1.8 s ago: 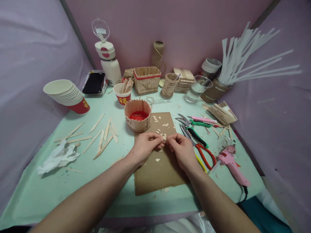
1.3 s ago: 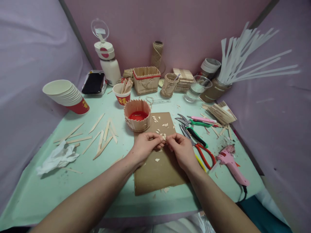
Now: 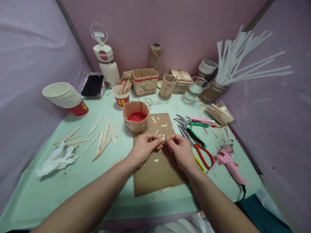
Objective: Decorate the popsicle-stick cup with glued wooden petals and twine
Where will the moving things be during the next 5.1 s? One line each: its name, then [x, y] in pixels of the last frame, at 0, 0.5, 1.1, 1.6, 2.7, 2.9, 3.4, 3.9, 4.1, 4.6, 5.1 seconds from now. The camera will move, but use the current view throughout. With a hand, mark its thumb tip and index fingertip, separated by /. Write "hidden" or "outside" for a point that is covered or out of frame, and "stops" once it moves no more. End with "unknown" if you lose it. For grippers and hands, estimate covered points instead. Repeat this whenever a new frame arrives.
pink hot glue gun: [231, 164] [231, 164] [231, 164] [231, 164] [231, 164] [231, 164] [236, 164] [238, 166] [201, 166] [176, 160] [175, 160]
round popsicle-stick cup with red base: [136, 117] [136, 117] [136, 117] [136, 117] [136, 120] [137, 119] [136, 118] [145, 128] [146, 132] [142, 133] [142, 134]
small cluster of wooden petals: [163, 138] [163, 138] [164, 137] [164, 137] hidden hidden hidden [136, 128] [137, 134] [133, 135] [133, 136]
left hand: [166, 139]/[164, 141] [166, 139]/[165, 142] [166, 138]/[165, 140] [165, 137]/[165, 140] [134, 145]/[136, 145] [137, 137]/[135, 140] [133, 125]/[130, 128] [136, 128]/[135, 130] [137, 133]/[136, 137] [133, 134]/[133, 138] [133, 136]/[132, 138]
right hand: [165, 137]/[166, 143] [165, 137]/[166, 143] [167, 136]/[166, 141] [168, 136]/[167, 141] [222, 164]/[219, 158] [230, 164]/[236, 158] [232, 161]/[232, 162] [231, 170]/[208, 157] [199, 175]/[182, 163] [177, 173]/[169, 162] [176, 171]/[168, 157]

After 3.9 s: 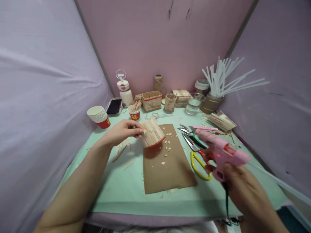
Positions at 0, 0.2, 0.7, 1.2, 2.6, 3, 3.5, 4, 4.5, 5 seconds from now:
pink hot glue gun: [224, 155] [195, 157] [177, 157] [177, 157] [177, 157] [208, 147] [236, 163] [229, 170] stops
small cluster of wooden petals: [145, 131] [146, 135] [143, 136] [143, 137] [143, 137] [142, 137] [142, 136] [145, 135] [142, 135] [141, 136]
right hand: [221, 160]/[206, 155] [194, 165]/[183, 161] [180, 168]/[174, 163] [178, 166]/[172, 158] [178, 168]/[174, 162] [206, 156]/[204, 150] [232, 157]/[240, 155] [151, 134]/[148, 134] [148, 133]/[145, 135] [147, 135]/[142, 137]

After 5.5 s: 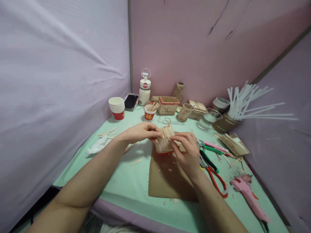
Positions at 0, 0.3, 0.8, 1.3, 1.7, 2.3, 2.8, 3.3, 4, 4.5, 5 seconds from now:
small cluster of wooden petals: [163, 137] [163, 138] [164, 138] [165, 137] [169, 138] stops
right hand: [171, 140]/[169, 139] [164, 141]/[166, 137] [163, 139]/[166, 140] [167, 138]/[168, 141] [177, 136]/[176, 141] [175, 140]/[175, 144] [173, 139]/[174, 142] [175, 152]/[173, 144] [172, 149]/[170, 141] [171, 150]/[170, 141] [171, 152]/[168, 140]

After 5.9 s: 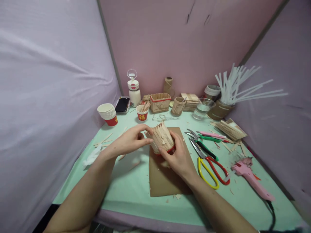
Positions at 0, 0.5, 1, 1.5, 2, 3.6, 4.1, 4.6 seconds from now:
pink hot glue gun: [251, 179] [251, 179] [251, 179] [251, 179] [251, 179] [248, 173] [249, 174] [248, 160]
round popsicle-stick cup with red base: [162, 140] [162, 139] [162, 139] [161, 140] [160, 140] [154, 140] [155, 141] [154, 142]
small cluster of wooden petals: [164, 141] hidden hidden hidden hidden [151, 138] [151, 140] [152, 141]
left hand: [154, 139]/[152, 134] [164, 144]/[162, 119] [163, 146]/[162, 115] [160, 146]/[160, 116] [160, 147]/[161, 119] [148, 134]/[142, 136] [150, 137]/[144, 138] [150, 138]/[146, 140]
right hand: [161, 147]/[168, 131] [160, 148]/[168, 130] [159, 150]/[168, 131] [159, 151]/[167, 133] [158, 151]/[167, 133] [242, 162]/[246, 161] [239, 171]/[245, 171] [243, 163]/[228, 155]

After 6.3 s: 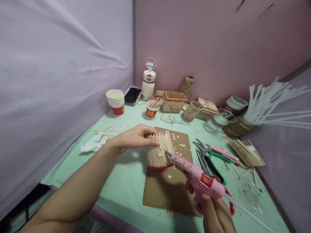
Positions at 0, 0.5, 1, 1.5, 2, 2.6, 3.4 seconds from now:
pink hot glue gun: hidden hidden [199, 181] [242, 178] [260, 205] [262, 199] [262, 199]
small wooden petal: hidden hidden hidden [175, 134] [175, 134] [172, 133] [171, 150]

